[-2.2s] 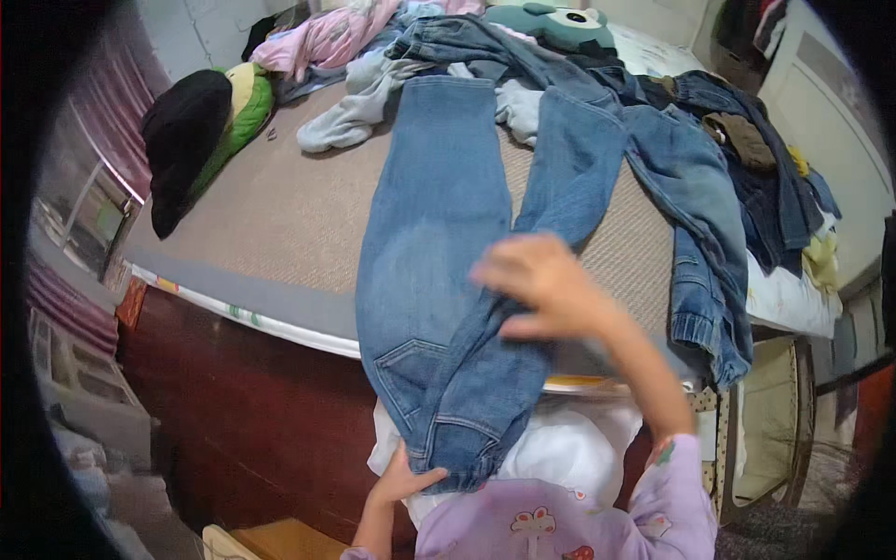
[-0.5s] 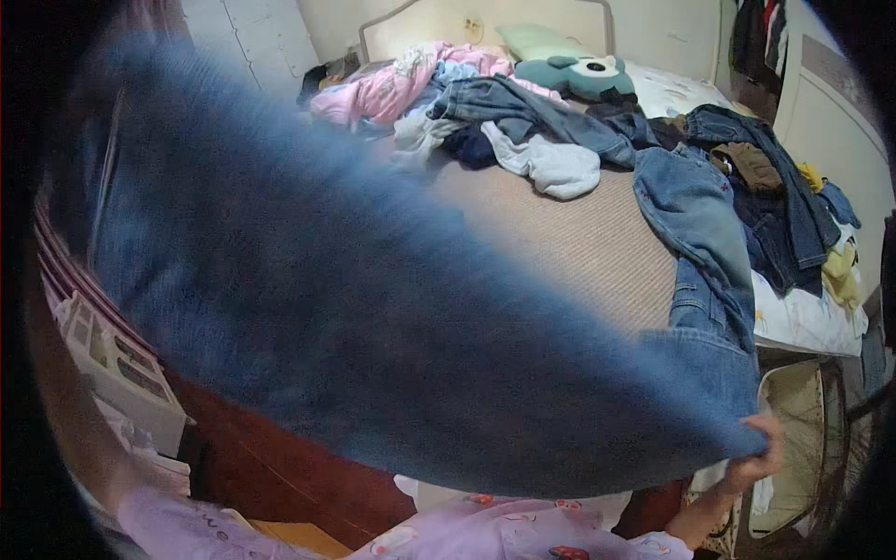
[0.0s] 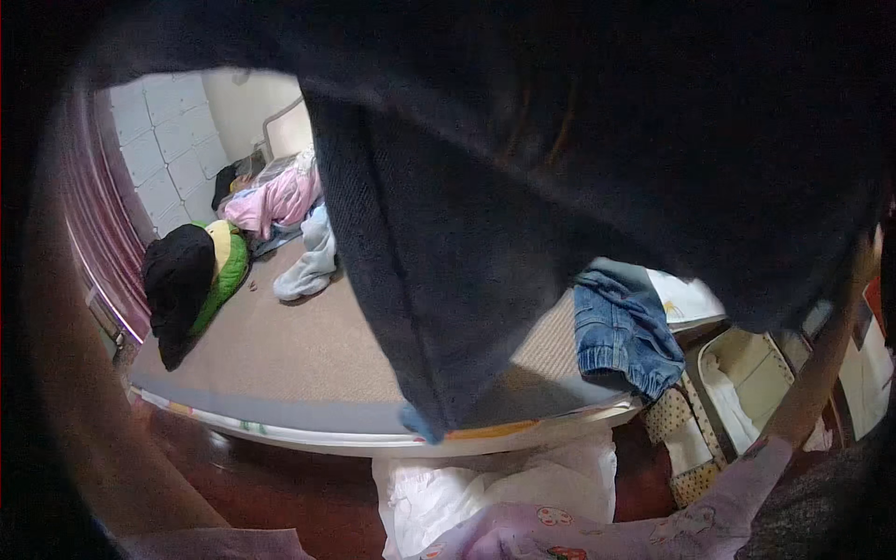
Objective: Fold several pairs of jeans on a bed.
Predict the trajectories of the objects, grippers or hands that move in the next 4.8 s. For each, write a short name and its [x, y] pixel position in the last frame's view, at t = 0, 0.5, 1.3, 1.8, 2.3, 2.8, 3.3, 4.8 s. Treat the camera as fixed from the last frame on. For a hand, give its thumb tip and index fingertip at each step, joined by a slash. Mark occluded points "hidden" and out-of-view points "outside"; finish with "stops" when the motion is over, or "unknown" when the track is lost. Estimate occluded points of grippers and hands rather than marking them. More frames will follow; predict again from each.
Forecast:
blue wide-leg jeans: [490, 168] [454, 195] [383, 302] [422, 262] [503, 201] [424, 281] [440, 381] [441, 340]
left hand: [77, 225]/[85, 203] [195, 235]/[208, 219] [269, 312]/[258, 300] [329, 132]/[313, 119] [266, 39]/[264, 37] [189, 219]/[188, 223] [265, 350]/[254, 342] [369, 324]/[361, 331]
right hand: [856, 224]/[855, 217] outside [512, 173]/[513, 166] [591, 224]/[599, 214] [447, 280]/[461, 262] [574, 357]/[576, 326] [592, 372]/[600, 362] [590, 285]/[596, 300]

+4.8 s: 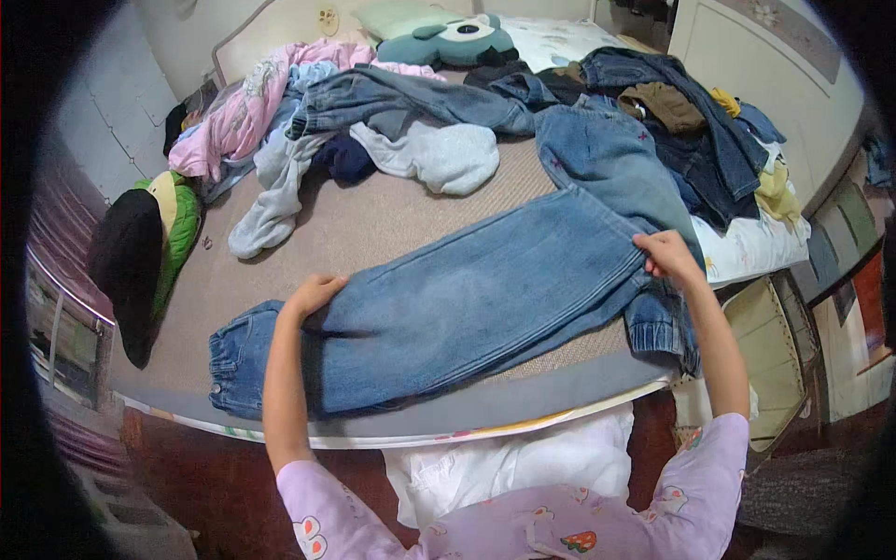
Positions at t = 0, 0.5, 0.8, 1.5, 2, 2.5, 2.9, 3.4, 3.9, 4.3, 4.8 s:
blue wide-leg jeans: [448, 305] [440, 313] [418, 315] [412, 311] [405, 305] [417, 310] [425, 316] [432, 316] [419, 319] [419, 319] [414, 301]
left hand: [347, 285]/[338, 292] [338, 396]/[334, 364] [306, 385]/[304, 361] [368, 390]/[363, 381] [333, 382]/[336, 370] [378, 391]/[378, 383] [314, 401]/[314, 393] [306, 403]/[306, 395] [379, 387]/[383, 355] [387, 386]/[392, 357] [421, 356]/[424, 338]
right hand: [637, 235]/[642, 254] [650, 257]/[662, 256] [645, 265]/[656, 264] [462, 383]/[455, 373] [449, 357]/[443, 348] [418, 380]/[411, 372] [571, 332]/[574, 333] [614, 311]/[612, 300] [568, 347]/[555, 320] [561, 342]/[555, 327] [572, 316]/[565, 302]

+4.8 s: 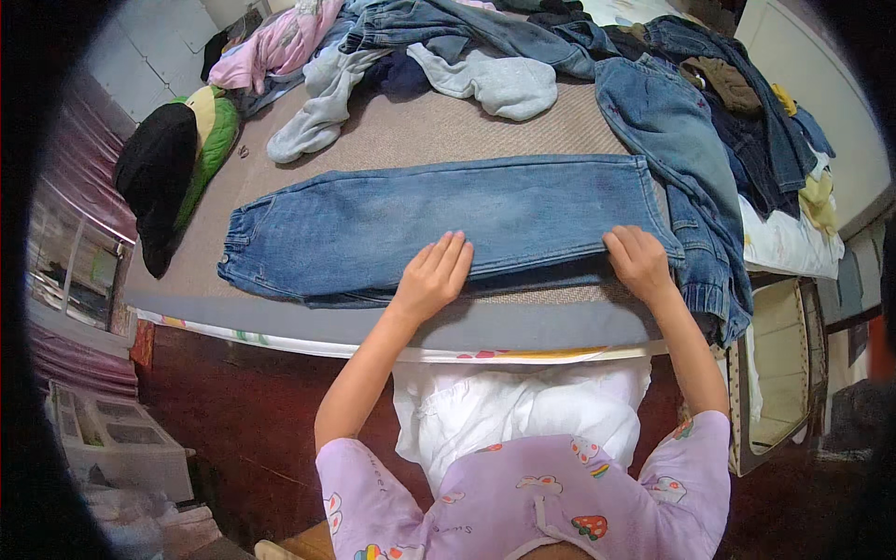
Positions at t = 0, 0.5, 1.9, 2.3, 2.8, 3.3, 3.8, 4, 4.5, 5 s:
blue wide-leg jeans: [455, 217] [438, 232] stops
left hand: [458, 269]/[465, 249] [351, 290]/[355, 264] [368, 292]/[376, 264] [343, 309]/[348, 274] [376, 269]/[352, 232] [401, 220]/[391, 194] [317, 220]/[296, 203] [355, 228]/[335, 212] [340, 310]/[307, 288] [343, 260]/[319, 286]
right hand: [616, 254]/[612, 237] [650, 269]/[642, 249] [463, 293]/[438, 247] [484, 292]/[476, 253] [463, 220]/[462, 192] [473, 199]/[475, 173] [628, 196]/[633, 173] [574, 187]/[583, 160] [584, 181]/[597, 155] [561, 176]/[568, 164]

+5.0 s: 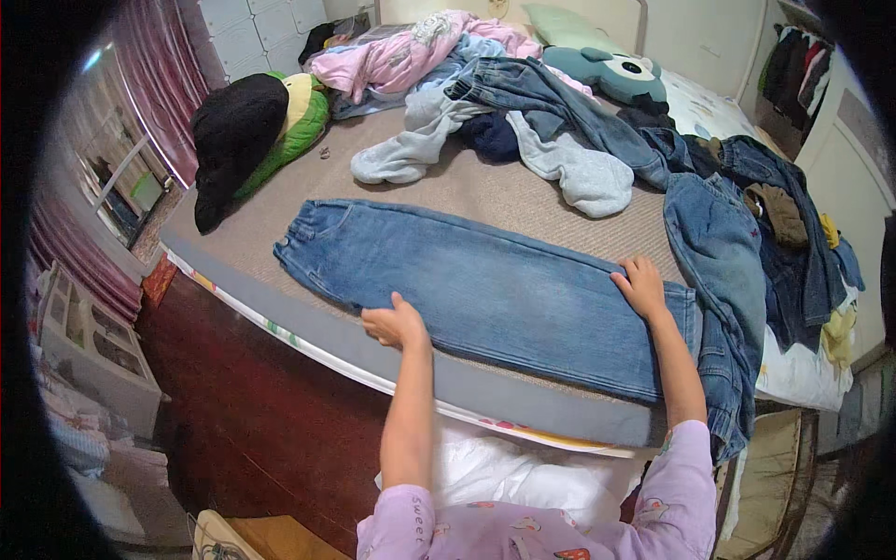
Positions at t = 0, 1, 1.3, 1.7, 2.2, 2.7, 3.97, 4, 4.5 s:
blue wide-leg jeans: [483, 291] [447, 321] [441, 317] [432, 300] [434, 333] [453, 340] [480, 303] stops
left hand: [392, 296]/[362, 312] [573, 377]/[581, 356] [579, 379]/[588, 366] [565, 371]/[552, 348] [401, 216]/[387, 207] [359, 193]/[351, 196] [337, 271]/[327, 249] [338, 270]/[327, 248] [335, 259]/[327, 243]
right hand: [611, 277]/[620, 266] [608, 376]/[605, 375] [602, 397]/[613, 383] [598, 396]/[607, 375] [604, 407]/[614, 392] [639, 381]/[650, 371] [632, 276]/[639, 256] [652, 281]/[661, 262] [637, 312]/[665, 292]

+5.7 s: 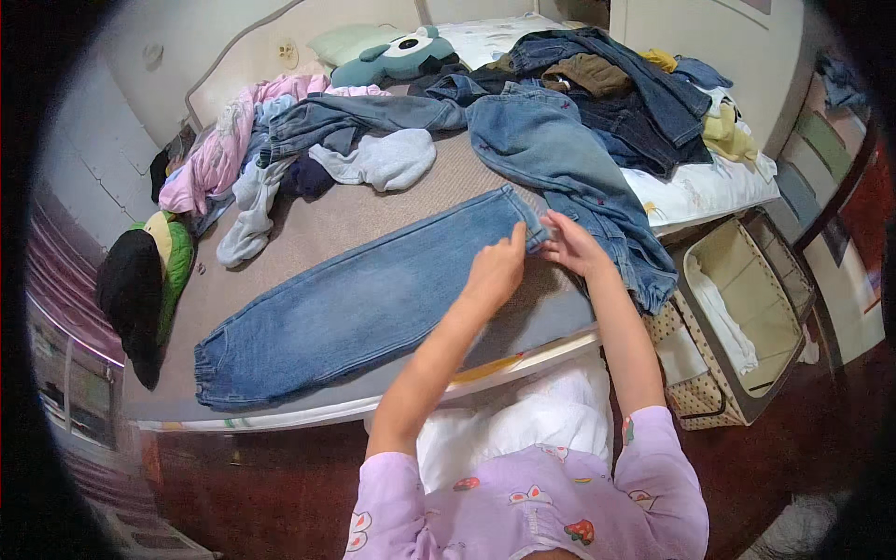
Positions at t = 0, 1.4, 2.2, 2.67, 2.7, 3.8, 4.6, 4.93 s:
blue wide-leg jeans: [375, 297] [404, 309] [396, 308] [396, 304] [395, 304] [336, 333] [346, 331] [346, 332]
left hand: [510, 260]/[515, 226] [540, 340]/[569, 314] [561, 266]/[551, 270] [549, 272]/[542, 270] [548, 272]/[541, 270] [204, 378]/[197, 380] [215, 375]/[208, 371] [197, 367]/[201, 373]
right hand: [542, 221]/[534, 222] [552, 273]/[539, 269] [544, 272]/[532, 270] [542, 278]/[535, 276] [541, 277]/[534, 276] [562, 264]/[562, 246] [570, 269]/[570, 252] [571, 271]/[567, 261]

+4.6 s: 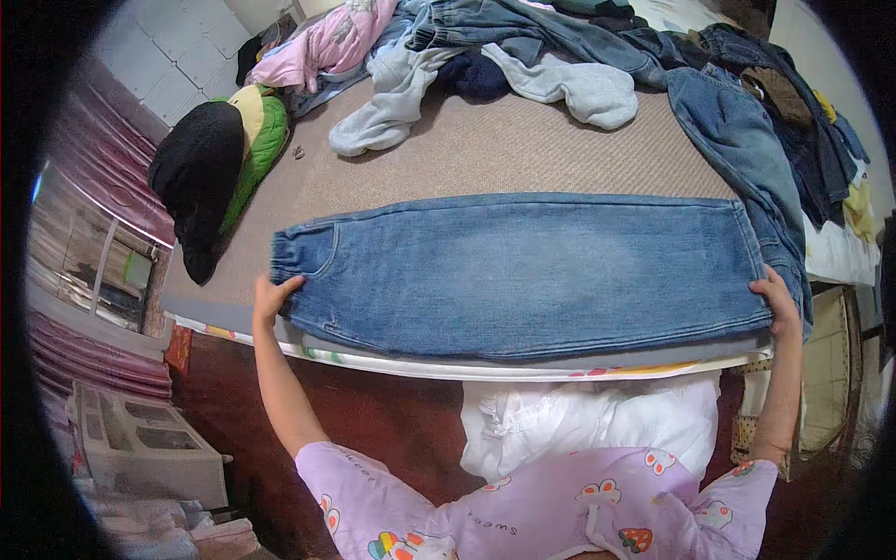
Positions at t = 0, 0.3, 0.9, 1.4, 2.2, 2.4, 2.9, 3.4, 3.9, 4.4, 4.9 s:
blue wide-leg jeans: [518, 274] [518, 275] [558, 274] [579, 271] [546, 260] [526, 277] [501, 264] stops
left hand: [299, 286]/[288, 278] [273, 270]/[275, 277] [257, 275]/[270, 278] [323, 271]/[310, 258] [716, 305]/[732, 266] [707, 274]/[722, 239] [720, 273]/[729, 237] [467, 293]/[451, 257] [330, 367]/[306, 357] [458, 359]/[453, 343] [442, 345]/[438, 347]
right hand: [754, 287]/[751, 268] [754, 290]/[746, 275] [749, 279]/[742, 268] [728, 262]/[744, 237] [729, 331]/[741, 320] [727, 335]/[740, 325] [731, 334]/[748, 311] [703, 311]/[718, 278] [700, 319]/[708, 293] [489, 361]/[482, 341] [477, 346]/[479, 343]

